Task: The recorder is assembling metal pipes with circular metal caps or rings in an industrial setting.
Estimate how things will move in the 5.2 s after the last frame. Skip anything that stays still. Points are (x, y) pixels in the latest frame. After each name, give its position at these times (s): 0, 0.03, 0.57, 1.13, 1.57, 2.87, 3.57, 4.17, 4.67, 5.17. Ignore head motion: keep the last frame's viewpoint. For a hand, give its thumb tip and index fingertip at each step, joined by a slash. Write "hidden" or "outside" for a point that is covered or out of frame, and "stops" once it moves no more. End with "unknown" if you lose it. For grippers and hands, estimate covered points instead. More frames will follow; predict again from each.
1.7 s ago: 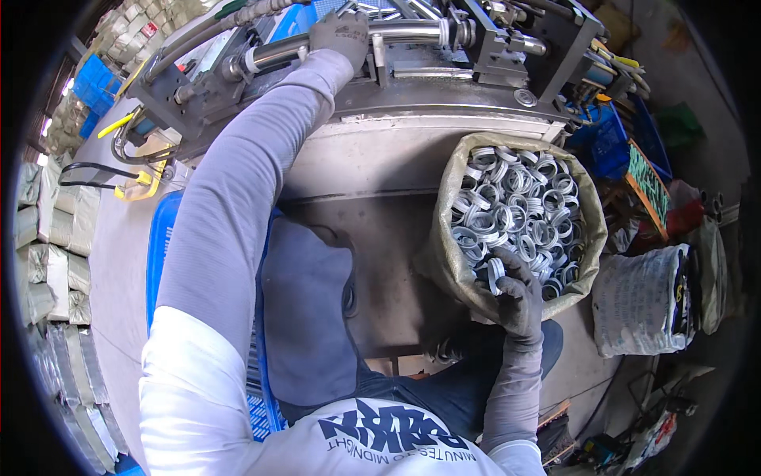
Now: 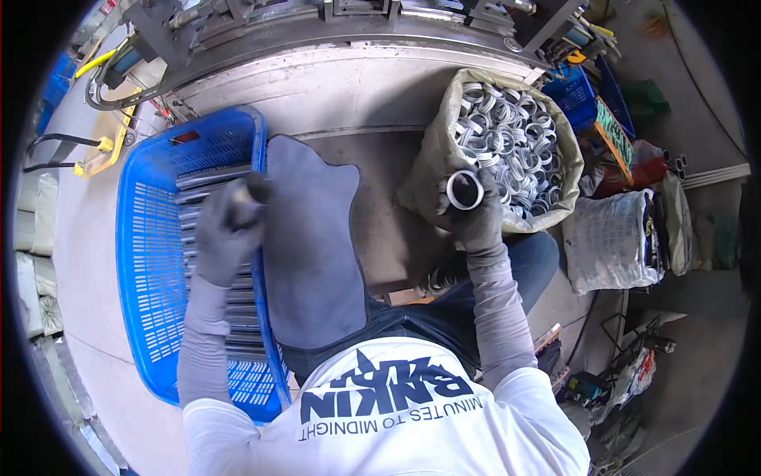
shiny steel pipe: (247, 200) (253, 216) (340, 215) (358, 217) (391, 140) (396, 201) (385, 205) (367, 178) (368, 20) outside
silver metal ring: (465, 190) (460, 191) (440, 204) (426, 207) (462, 192) (252, 232) (243, 236) (232, 241) (209, 57) outside
silver metal ring: hidden hidden hidden hidden hidden (470, 184) (453, 191) (443, 142) (473, 38) outside
left hand: (259, 232)/(247, 206) (280, 222)/(272, 186) (384, 229)/(390, 193) (391, 232)/(405, 186) (333, 166)/(337, 131) (371, 227)/(380, 180) (365, 228)/(374, 177) (341, 203)/(340, 156) (346, 60)/(357, 10) outside
right hand: (481, 170)/(452, 164) (475, 170)/(445, 166) (438, 193)/(417, 182) (414, 201)/(414, 182) (462, 180)/(467, 159) (471, 184)/(482, 159) (471, 166)/(450, 166) (470, 163)/(468, 154) (519, 171)/(509, 159) (536, 172)/(521, 148)

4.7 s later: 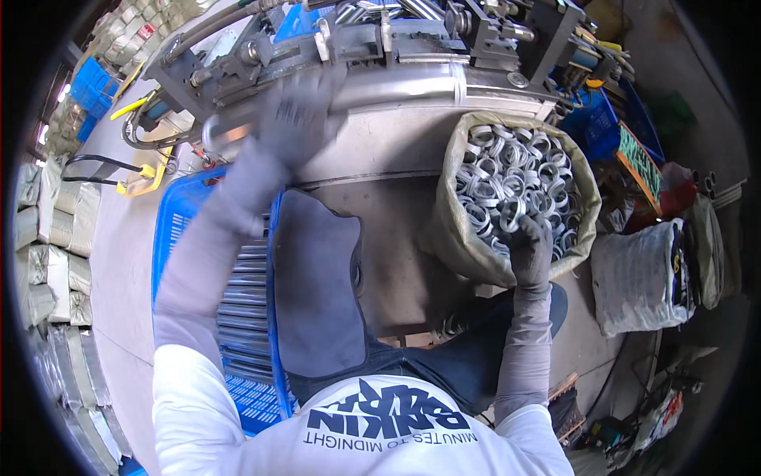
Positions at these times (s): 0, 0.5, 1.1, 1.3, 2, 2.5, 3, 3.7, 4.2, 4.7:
shiny steel pipe: (333, 93) (355, 20) (329, 39) stops
shiny steel pipe: hidden hidden hidden (261, 373) (258, 310) (322, 268) (332, 265) (340, 261) (238, 197) (362, 256)
silver metal ring: (212, 133) (265, 42) hidden hidden hidden (269, 47) stops
silver metal ring: (458, 84) (443, 21) (443, 23) (443, 23) hidden hidden hidden hidden hidden hidden
silver metal ring: (512, 217) (519, 219) (527, 222) (515, 227) (478, 245) (424, 263) (426, 263) (433, 253) (337, 256) (251, 280)
left hand: (340, 121)/(344, 71) (359, 35)/(363, 6) (259, 298)/(258, 284) (267, 351)/(268, 342) (262, 283)/(254, 274) (386, 284)/(396, 240) (395, 281)/(402, 241) (401, 307)/(406, 273) (297, 218)/(284, 174) (364, 267)/(366, 231)
right hand: (523, 220)/(514, 207) (538, 222)/(527, 194) (535, 218)/(532, 197) (517, 229)/(521, 200) (499, 227)/(468, 219) (427, 253)/(417, 240) (428, 253)/(419, 239) (435, 242)/(428, 230) (497, 224)/(506, 212) (497, 245)/(507, 234)

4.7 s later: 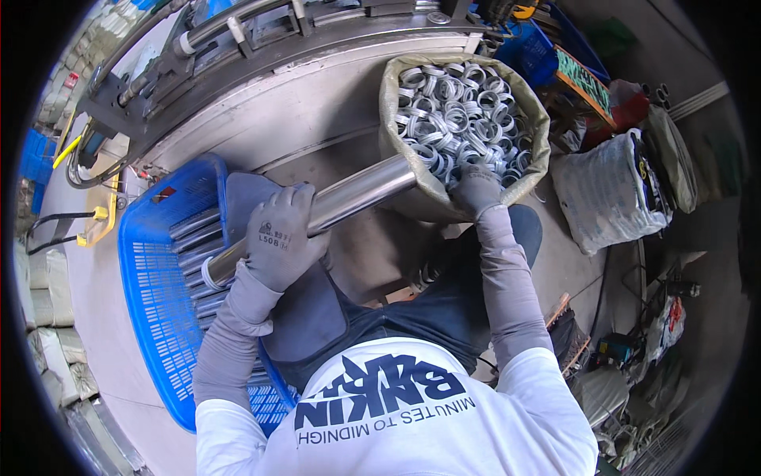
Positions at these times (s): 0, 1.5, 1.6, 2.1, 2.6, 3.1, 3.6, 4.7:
shiny steel pipe: (312, 217) (307, 219) (306, 218) (293, 212) (258, 9) (269, 0) (243, 15) (243, 15)
silver metal ring: (212, 274) (209, 270) (208, 273) (197, 279) (153, 67) (185, 43) hidden hidden
silver metal ring: (468, 164) (408, 172) (403, 168) (382, 160) outside outside outside hidden
silver metal ring: hidden hidden hidden hidden hidden hidden (485, 136) (408, 186)
left hand: (320, 230)/(312, 192) (323, 234)/(316, 198) (322, 232)/(314, 195) (298, 232)/(286, 197) (272, 28)/outside (264, 15)/outside (208, 253)/(201, 238) (216, 264)/(191, 242)
right hand: (453, 182)/(462, 170) (412, 159)/(394, 150) (416, 155)/(394, 149) (458, 170)/(480, 151) (451, 147)/(458, 120) (457, 155)/(463, 122) (478, 140)/(486, 111) (421, 160)/(388, 159)

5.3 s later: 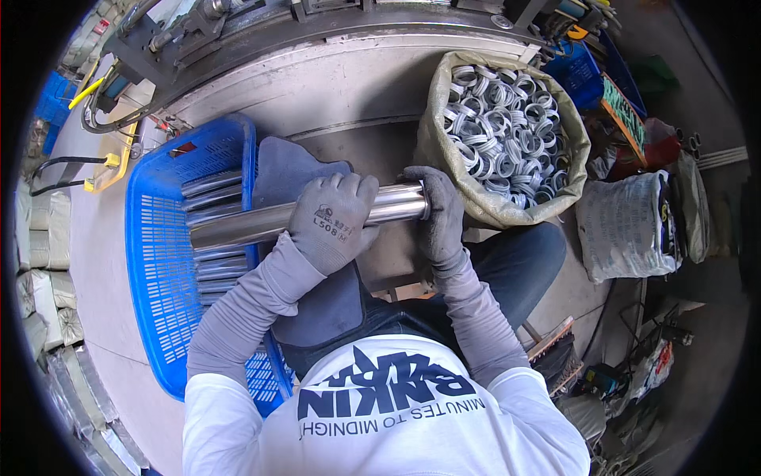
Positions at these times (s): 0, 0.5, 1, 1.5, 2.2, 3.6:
shiny steel pipe: (309, 218) (305, 217) (268, 110) (336, 203) (339, 210) (326, 173)
silver metal ring: (424, 200) (408, 201) (427, 158) (214, 243) (216, 240) (204, 224)
silver metal ring: hidden hidden hidden (502, 148) (449, 190) (441, 146)
left hand: (369, 225)/(365, 192) (374, 229)/(385, 188) (237, 113)/(239, 73) (358, 215)/(359, 171) (363, 224)/(367, 181) (335, 200)/(338, 144)
right hand: (428, 186)/(411, 175) (407, 191)/(402, 176) (474, 133)/(478, 114) (486, 152)/(487, 153) (440, 180)/(431, 163) (511, 157)/(505, 146)

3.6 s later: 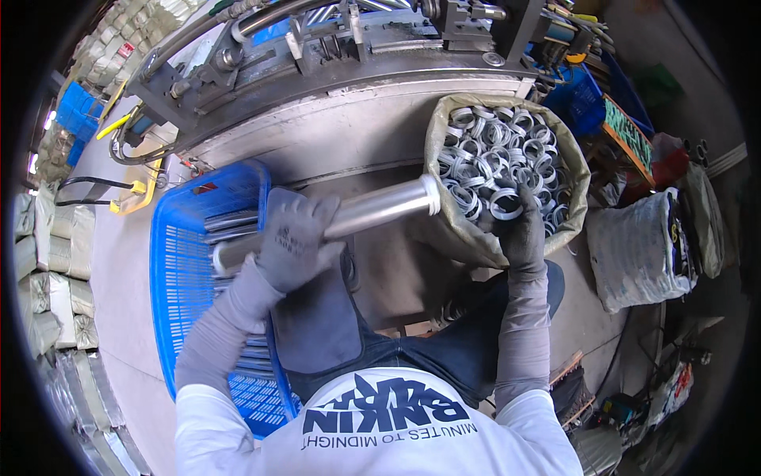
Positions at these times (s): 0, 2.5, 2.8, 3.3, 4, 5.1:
shiny steel pipe: (326, 223) (327, 24) stops
shiny steel pipe: hidden (325, 258) (326, 256) (318, 255) (346, 186) (354, 246)
silver metal ring: (222, 259) (247, 51) stops
silver metal ring: (505, 205) (424, 237) (429, 246) (418, 245) hidden (246, 274)
silver metal ring: hidden hidden hidden hidden (472, 198) (461, 225)
left hand: (335, 245)/(336, 196) (330, 264)/(331, 225) (358, 272)/(361, 232) (361, 269)/(371, 228) (338, 226)/(333, 169) (361, 264)/(363, 225)
right hand: (504, 199)/(500, 187) (442, 218)/(418, 217) (415, 241)/(412, 222) (414, 235)/(409, 220) (460, 202)/(469, 194) (468, 214)/(445, 201)

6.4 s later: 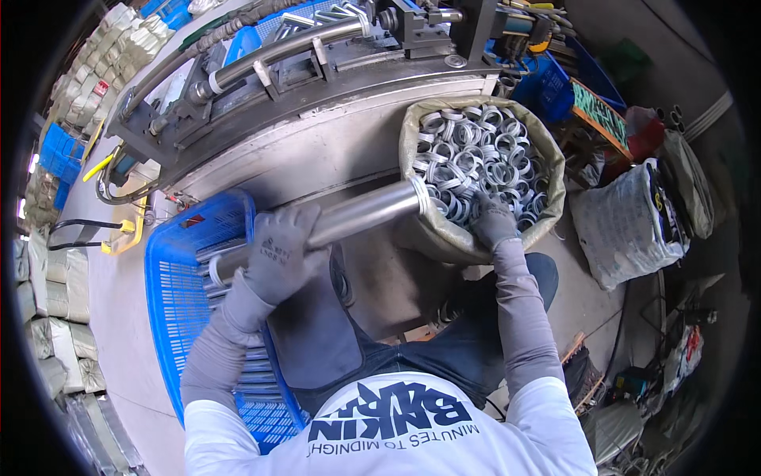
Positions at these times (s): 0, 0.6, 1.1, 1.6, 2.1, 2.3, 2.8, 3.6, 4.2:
shiny steel pipe: (316, 228) (287, 75) (282, 56) (280, 46) stops
shiny steel pipe: hidden hidden hidden hidden hidden hidden hidden (269, 323) (300, 278)
silver metal ring: (218, 271) (193, 113) (203, 100) (210, 91) (217, 83) stops
silver metal ring: (420, 196) (389, 47) (379, 37) (371, 30) (362, 24) stops
silver metal ring: hidden hidden hidden hidden (472, 197) (457, 203) (481, 205) (438, 213) (414, 242)
left hand: (321, 253)/(318, 206) (292, 89)/(293, 50) (206, 45)/(205, 24) (264, 94)/(267, 75) (280, 294)/(275, 283) (337, 301)/(333, 289) (300, 349)/(299, 346) (271, 324)/(264, 316) (325, 287)/(318, 249)
right hand: (475, 219)/(479, 193) (469, 178)/(476, 168) (437, 180)/(432, 153) (463, 171)/(462, 168) (476, 188)/(472, 174) (461, 193)/(456, 180) (472, 211)/(480, 174) (447, 189)/(425, 192) (407, 232)/(396, 222)

